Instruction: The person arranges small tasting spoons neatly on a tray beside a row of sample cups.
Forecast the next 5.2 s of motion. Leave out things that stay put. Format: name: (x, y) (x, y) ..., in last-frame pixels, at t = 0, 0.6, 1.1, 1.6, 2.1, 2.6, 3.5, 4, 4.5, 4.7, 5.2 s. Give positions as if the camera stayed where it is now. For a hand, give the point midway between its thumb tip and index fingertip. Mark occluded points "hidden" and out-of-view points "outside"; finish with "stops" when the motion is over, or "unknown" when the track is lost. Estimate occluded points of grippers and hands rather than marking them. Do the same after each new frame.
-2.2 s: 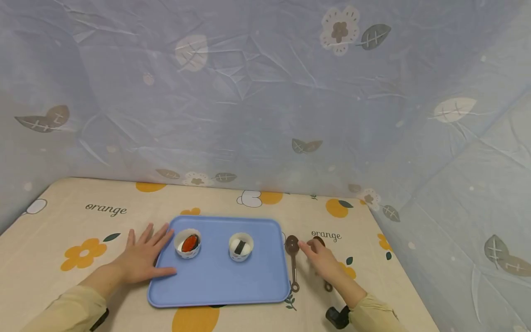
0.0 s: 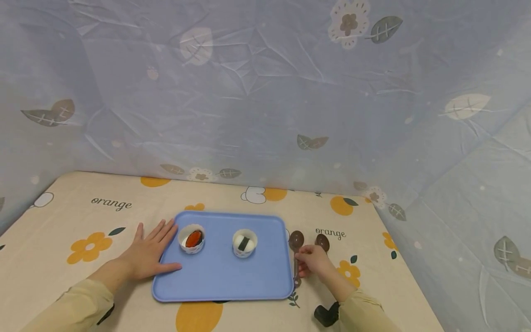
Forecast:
brown tasting spoon: (296, 258) (298, 257) (300, 254) (298, 252) (296, 250) (292, 245) (277, 239) (268, 238) (259, 238) (254, 239) (243, 242)
right hand: (286, 253) (288, 251) (290, 248) (288, 246) (286, 244) (281, 239) (267, 234) (259, 233) (249, 232) (245, 233) (234, 236)

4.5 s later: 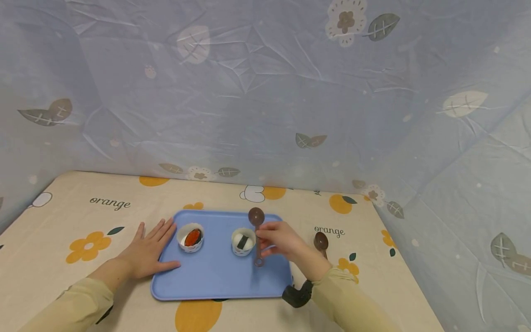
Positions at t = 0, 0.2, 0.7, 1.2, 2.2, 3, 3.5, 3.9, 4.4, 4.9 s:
brown tasting spoon: (258, 236) (253, 237) (241, 240) (230, 244) (216, 256) (210, 262) stops
right hand: (248, 231) (243, 231) (232, 234) (221, 239) (208, 250) (204, 256) (203, 259) (203, 258) (203, 256) (204, 253)

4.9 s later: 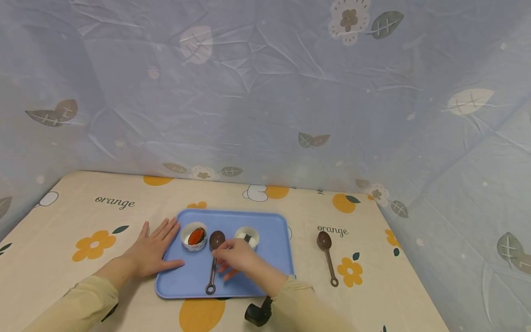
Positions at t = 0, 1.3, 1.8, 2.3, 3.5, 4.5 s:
right hand: (208, 252) (254, 235) (283, 233) (307, 236) (324, 248) (318, 250)

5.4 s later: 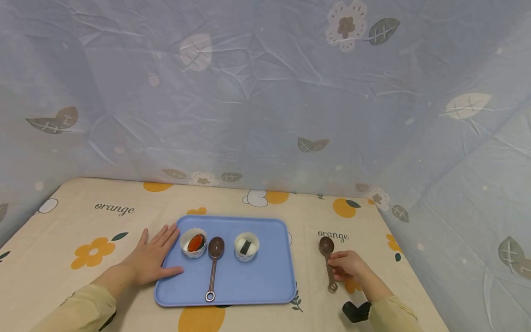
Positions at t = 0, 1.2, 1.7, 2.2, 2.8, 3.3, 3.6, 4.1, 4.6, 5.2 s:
brown tasting spoon: (329, 265) (324, 260) (322, 258) (320, 257) (316, 254) (306, 253) (298, 252) (287, 254) (280, 259) (273, 262)
right hand: (318, 258) (312, 254) (310, 253) (309, 251) (304, 248) (295, 246) (286, 246) (277, 247) (270, 252) (264, 255)

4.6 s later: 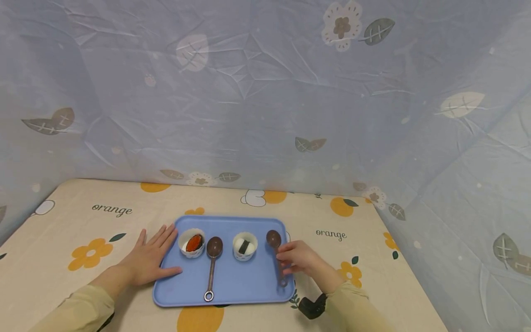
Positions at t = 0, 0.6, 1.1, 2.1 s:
brown tasting spoon: (278, 258) (272, 261) (270, 263) (267, 265)

